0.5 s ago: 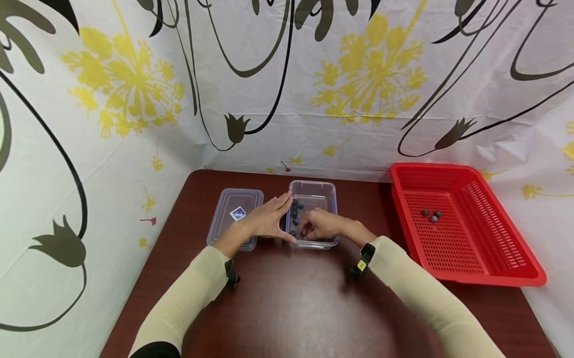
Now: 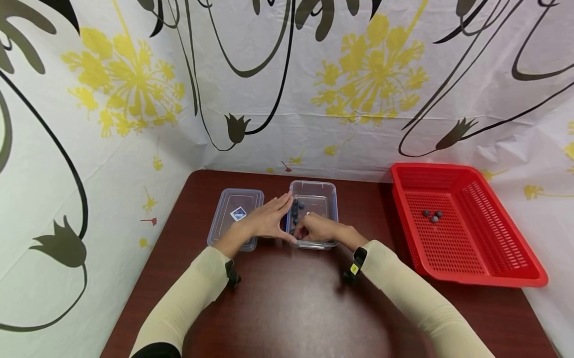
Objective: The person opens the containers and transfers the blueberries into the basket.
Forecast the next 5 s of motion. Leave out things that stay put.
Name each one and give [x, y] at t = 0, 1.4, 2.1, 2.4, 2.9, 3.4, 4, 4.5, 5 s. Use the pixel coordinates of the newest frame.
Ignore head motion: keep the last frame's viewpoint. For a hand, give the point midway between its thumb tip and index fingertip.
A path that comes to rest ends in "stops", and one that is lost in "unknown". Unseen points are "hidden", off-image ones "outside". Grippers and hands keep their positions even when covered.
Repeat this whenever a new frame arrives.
blueberry: [295, 235] [319, 213] [399, 187] [424, 191] [438, 207] [435, 211] [440, 214] stops
right hand: [301, 240] [327, 215] [406, 191] [433, 195] [445, 210] [442, 211] [430, 197] [375, 188] [328, 208]

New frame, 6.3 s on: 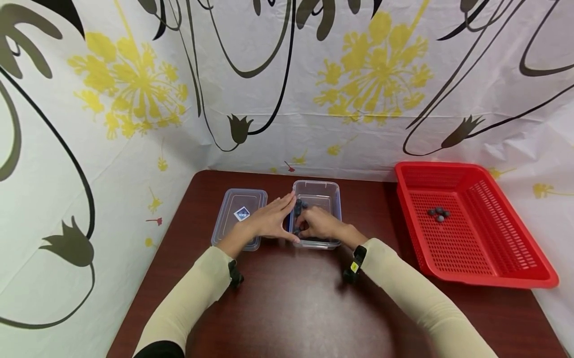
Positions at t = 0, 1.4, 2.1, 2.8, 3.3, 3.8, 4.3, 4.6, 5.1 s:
blueberry: [299, 234] [405, 189] [446, 209] [448, 218] stops
right hand: [303, 232] [411, 193] [454, 211] [455, 222] [442, 199] [395, 189] [350, 199] [326, 208] [309, 220]

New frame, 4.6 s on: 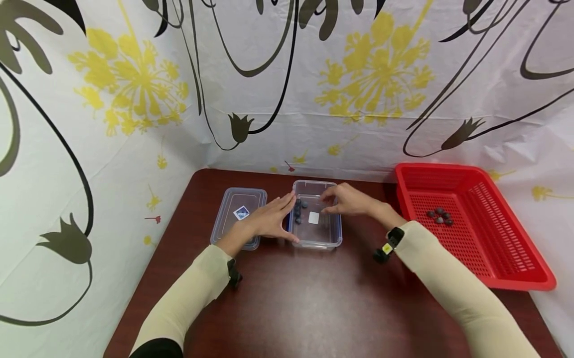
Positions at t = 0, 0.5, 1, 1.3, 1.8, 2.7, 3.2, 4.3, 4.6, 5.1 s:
blueberry: [298, 221] [298, 221] [299, 219] [303, 218] [325, 205] [428, 195] [447, 212] stops
right hand: [326, 208] [308, 220] [303, 222] [307, 218] [333, 207] [435, 198] [455, 215] [398, 191] [361, 193] [323, 196]

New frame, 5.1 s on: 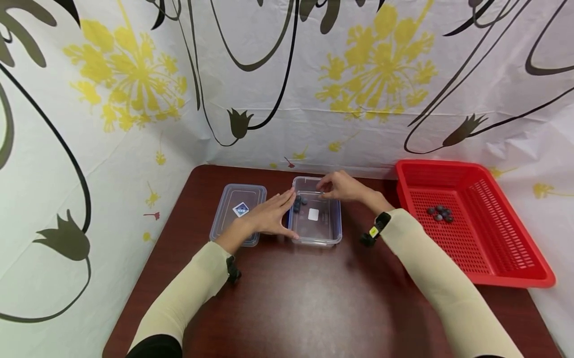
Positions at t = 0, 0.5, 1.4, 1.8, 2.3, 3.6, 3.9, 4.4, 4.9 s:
blueberry: [304, 202] [304, 202] [305, 202] [305, 203] [312, 191] [433, 196] [440, 204] [439, 210] [440, 210]
right hand: [323, 193] [312, 200] [311, 201] [309, 203] [317, 195] [437, 198] [445, 206] [446, 208] [414, 191]

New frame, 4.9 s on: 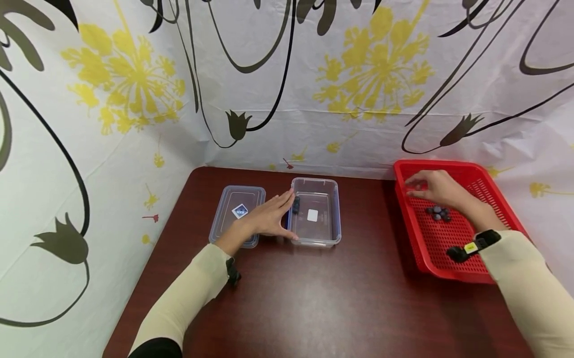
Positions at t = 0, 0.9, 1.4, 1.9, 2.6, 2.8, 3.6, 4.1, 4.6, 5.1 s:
blueberry: [295, 211] [295, 211] [295, 211] [297, 212] [298, 211] [302, 207] [358, 187] [412, 181] [426, 201] [425, 213]
right hand: [412, 191] [324, 202] [308, 210] [303, 214] [304, 212] [308, 208] [364, 190] [418, 186] [431, 204] [430, 215]

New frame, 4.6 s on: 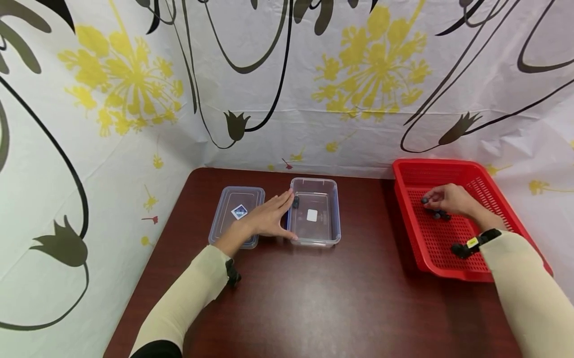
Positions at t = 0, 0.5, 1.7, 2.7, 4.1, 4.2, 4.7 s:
blueberry: [425, 200] [424, 212] hidden [424, 216] stops
blueberry: [296, 206] [296, 206] [296, 206] [296, 206] [330, 183] [341, 181] [398, 178]
right hand: [430, 203] [429, 214] [349, 188] [307, 205] [336, 185] [346, 184] [405, 182]

